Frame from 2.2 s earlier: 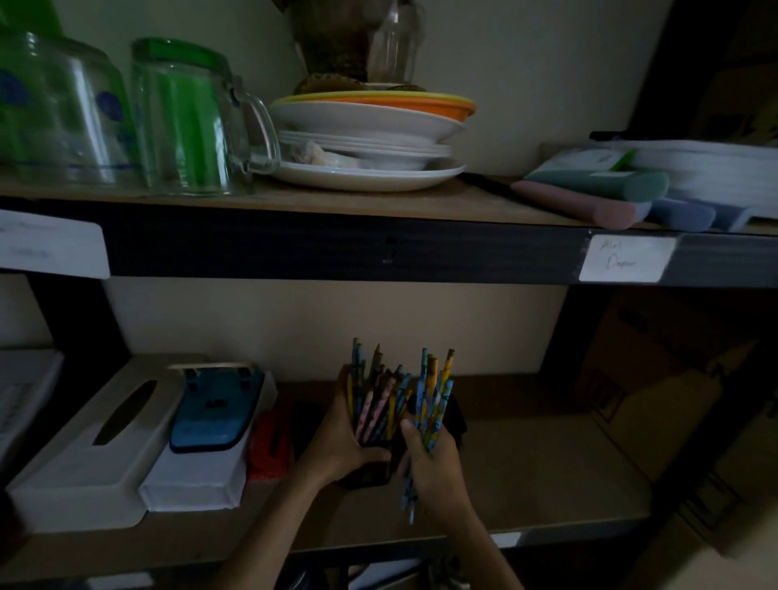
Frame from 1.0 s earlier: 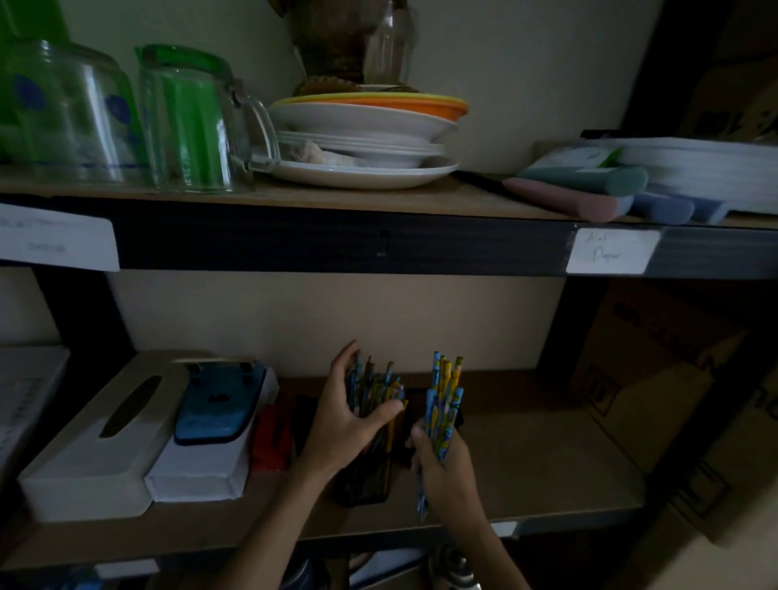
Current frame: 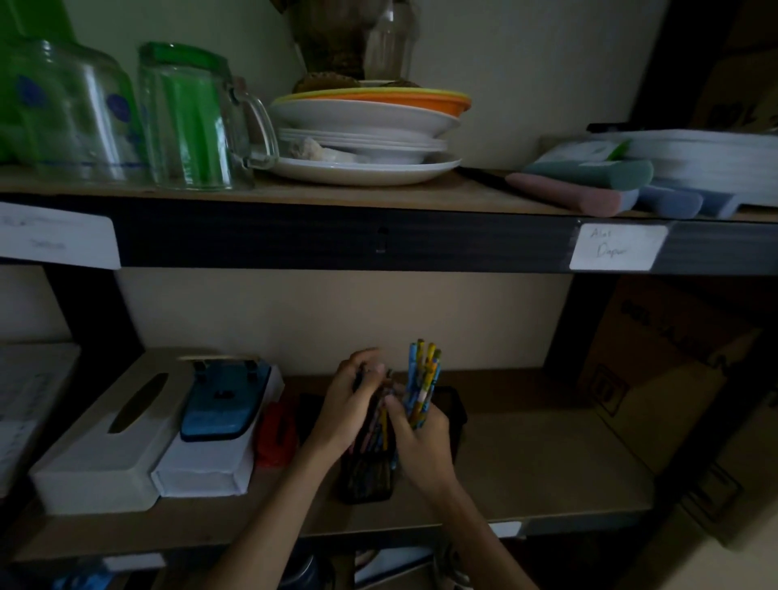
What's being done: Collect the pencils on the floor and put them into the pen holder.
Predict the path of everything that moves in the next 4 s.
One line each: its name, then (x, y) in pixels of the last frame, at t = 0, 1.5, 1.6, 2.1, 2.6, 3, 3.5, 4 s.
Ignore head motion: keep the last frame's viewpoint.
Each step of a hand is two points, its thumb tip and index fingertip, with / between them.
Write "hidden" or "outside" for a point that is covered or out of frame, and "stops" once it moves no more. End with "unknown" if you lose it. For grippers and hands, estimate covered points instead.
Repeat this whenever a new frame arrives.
bunch of blue and yellow pencils: (418, 395) (429, 378) (426, 377) (419, 368) (421, 366) (387, 385) (387, 403) (375, 416)
bunch of multicolored pencils: (373, 423) (371, 416) (368, 417) (367, 417) (366, 416) (357, 415) (361, 418) (365, 429)
left hand: (383, 364)/(387, 353) (399, 426)/(375, 363) (395, 427)/(376, 364) (385, 428)/(369, 362) (375, 422)/(370, 380) (385, 404)/(365, 363) (395, 374)/(393, 366) (380, 361)/(387, 357)
right hand: (388, 399)/(381, 395) (408, 372)/(401, 371) (403, 376)/(400, 371) (405, 364)/(394, 370) (403, 363)/(397, 380) (372, 394)/(375, 394) (365, 409)/(378, 368) (392, 361)/(375, 358)

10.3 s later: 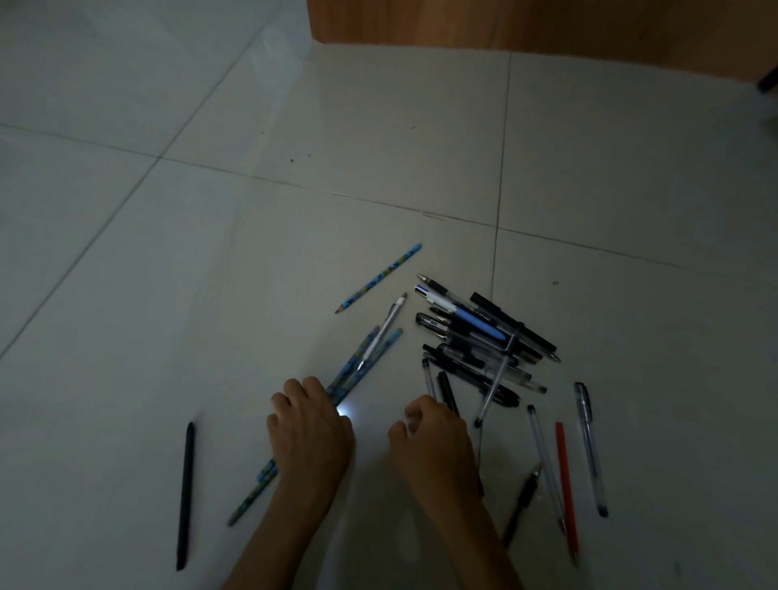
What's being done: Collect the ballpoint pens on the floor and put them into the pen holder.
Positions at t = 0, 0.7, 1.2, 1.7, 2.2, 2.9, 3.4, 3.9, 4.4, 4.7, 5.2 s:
bunch of blue patterned pencils: (319, 420) (320, 401) (336, 377) (258, 354) (211, 393) (257, 340) (273, 363) (321, 381) (382, 410) (400, 441) outside
blue patterned pencil: (379, 279) (379, 279) (379, 279) (379, 279) (379, 279) (372, 282) (317, 317) (332, 355) (374, 381) (385, 394) hidden
black capped pen: (458, 426) (458, 426) (458, 426) (458, 426) (458, 426) (458, 426) (458, 426) (458, 426) (440, 424) (443, 438) hidden
clear pen with black cap: (495, 382) (495, 382) (495, 382) (495, 382) (495, 382) (495, 382) (495, 382) (497, 388) (500, 396) (512, 405) (560, 480)
bunch of dark pens: (477, 355) (477, 355) (477, 355) (477, 355) (477, 355) (477, 355) (477, 355) (480, 349) (447, 388) (448, 399) (476, 435)
left hand: (335, 456)/(323, 424) (336, 392)/(326, 390) (357, 389)/(350, 379) (282, 364)/(284, 365) (247, 375)/(262, 361) (284, 339)/(292, 323) (286, 319)/(309, 322) (332, 345)/(348, 347) (383, 370)/(392, 356) (396, 382)/(408, 365) (462, 449)/(477, 444)
right hand: (400, 415)/(404, 403) (410, 362)/(443, 342) (412, 325)/(438, 284) (365, 349)/(358, 339) (296, 380)/(307, 370) (365, 330)/(352, 314) (308, 271)/(306, 262) (447, 333)/(467, 306) (420, 428)/(458, 364) (449, 425)/(471, 367) (570, 551)/(515, 550)

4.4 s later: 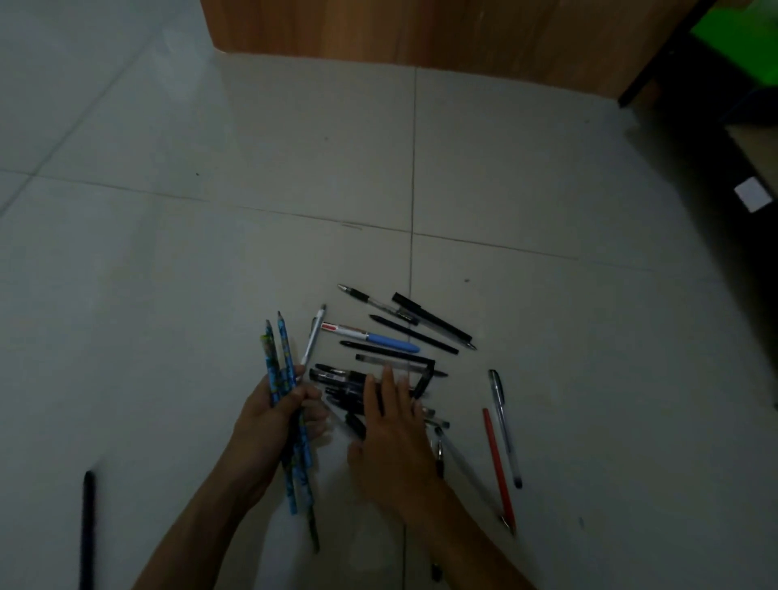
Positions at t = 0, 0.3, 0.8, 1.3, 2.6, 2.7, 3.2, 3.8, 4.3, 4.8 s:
bunch of blue patterned pencils: (292, 423) (303, 443) (363, 523) outside hidden hidden hidden hidden hidden hidden
blue patterned pencil: (294, 395) (305, 408) hidden hidden hidden hidden hidden hidden hidden hidden
clear pen with black cap: (419, 392) (425, 398) (432, 417) stops
bunch of dark pens: (371, 392) (368, 402) (388, 421) stops
left hand: (302, 383)/(310, 367) (313, 393)/(325, 374) (359, 450)/(368, 443) outside unknown
right hand: (347, 435)/(379, 367) (370, 427)/(389, 369) (471, 525)/(425, 535) outside unknown

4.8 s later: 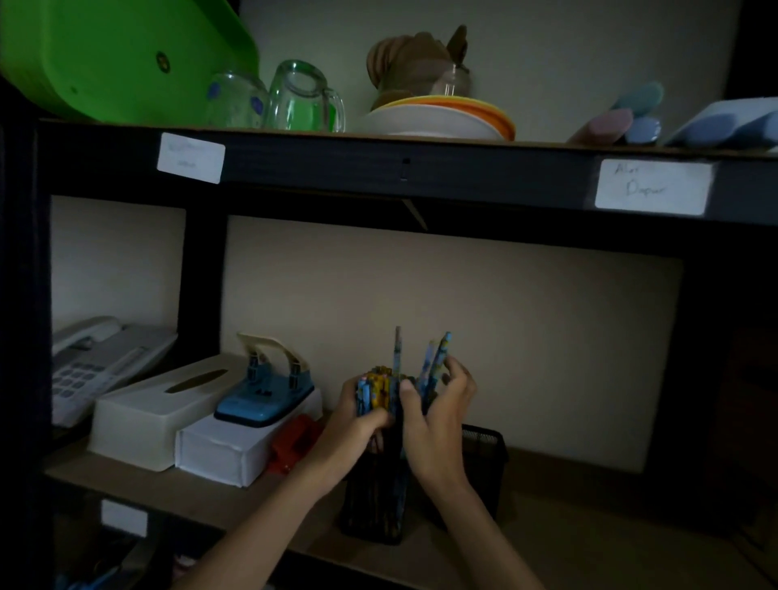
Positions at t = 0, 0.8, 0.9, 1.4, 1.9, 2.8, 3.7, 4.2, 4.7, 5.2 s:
bunch of multicolored pencils: (378, 432) (385, 433) (385, 435) (393, 434) (403, 425) hidden hidden hidden hidden hidden
bunch of blue patterned pencils: (419, 395) (391, 418) (389, 421) (398, 422) hidden hidden hidden hidden hidden hidden
left hand: (390, 412)/(386, 386) (386, 362)/(392, 338) (386, 364)/(394, 351) (391, 364)/(401, 372) (341, 436)/(339, 403) unknown
right hand: (407, 383)/(436, 355) (403, 364)/(386, 349) (403, 371)/(382, 364) (416, 366)/(403, 350) (346, 446)/(356, 392) unknown

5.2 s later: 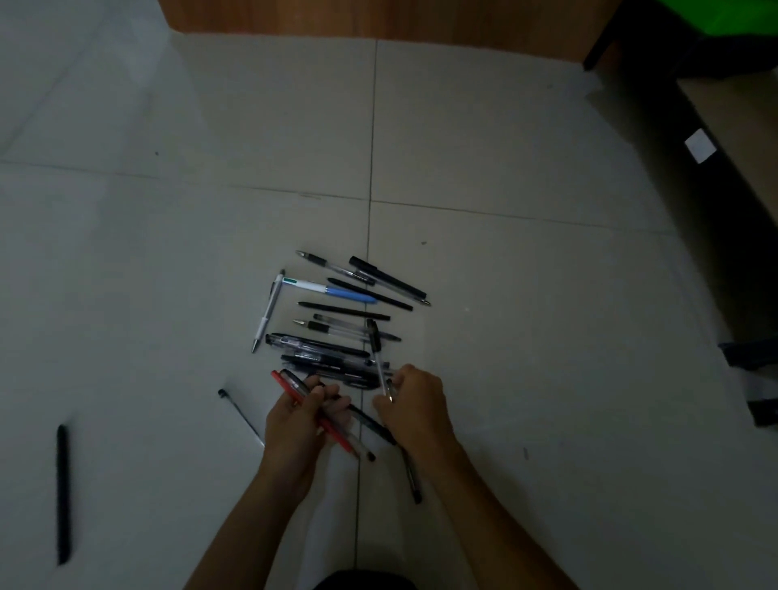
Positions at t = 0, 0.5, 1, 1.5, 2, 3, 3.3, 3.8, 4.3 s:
red pen: (315, 415) (312, 416) (320, 424) (310, 432) (221, 466) outside outside (148, 481) (169, 486)
clear capped pen: (328, 415) (325, 422) (331, 427) (321, 436) (227, 466) outside outside (153, 487) (179, 490)
slim black pen: (63, 494) (63, 494) (63, 494) (63, 494) (63, 494) (63, 495) (127, 468) (348, 408) (340, 386)
black capped pen: (362, 417) (362, 417) (362, 417) (362, 417) (362, 417) (362, 417) (362, 417) (342, 400) (338, 382)
thin clear pen: (249, 425) (249, 425) (249, 425) (249, 425) (257, 440) outside (12, 556) (194, 468) (210, 478)
clear pen with black cap: (381, 362) (330, 418) (337, 425) (328, 435) hidden hidden hidden hidden hidden
pen with black grip: (407, 465) (404, 440) (377, 425) (333, 435) hidden hidden hidden hidden hidden
clear pen with black end: (419, 415) (419, 415) (419, 415) (411, 414) (224, 501) outside outside (154, 510) (181, 517)
left hand: (323, 390)/(329, 377) (327, 393)/(332, 387) (342, 395)/(344, 392) (327, 406)/(330, 399) (227, 423)/(233, 425) outside outside (163, 439)/(154, 435) (184, 443)/(177, 437)
right hand: (379, 390)/(391, 383) (381, 420)/(384, 420) (372, 424)/(387, 430) (419, 414)/(414, 414) (264, 425)/(261, 422) (49, 471)/(86, 454) (113, 464)/(125, 450) (344, 416)/(351, 387) (341, 423)/(340, 395)

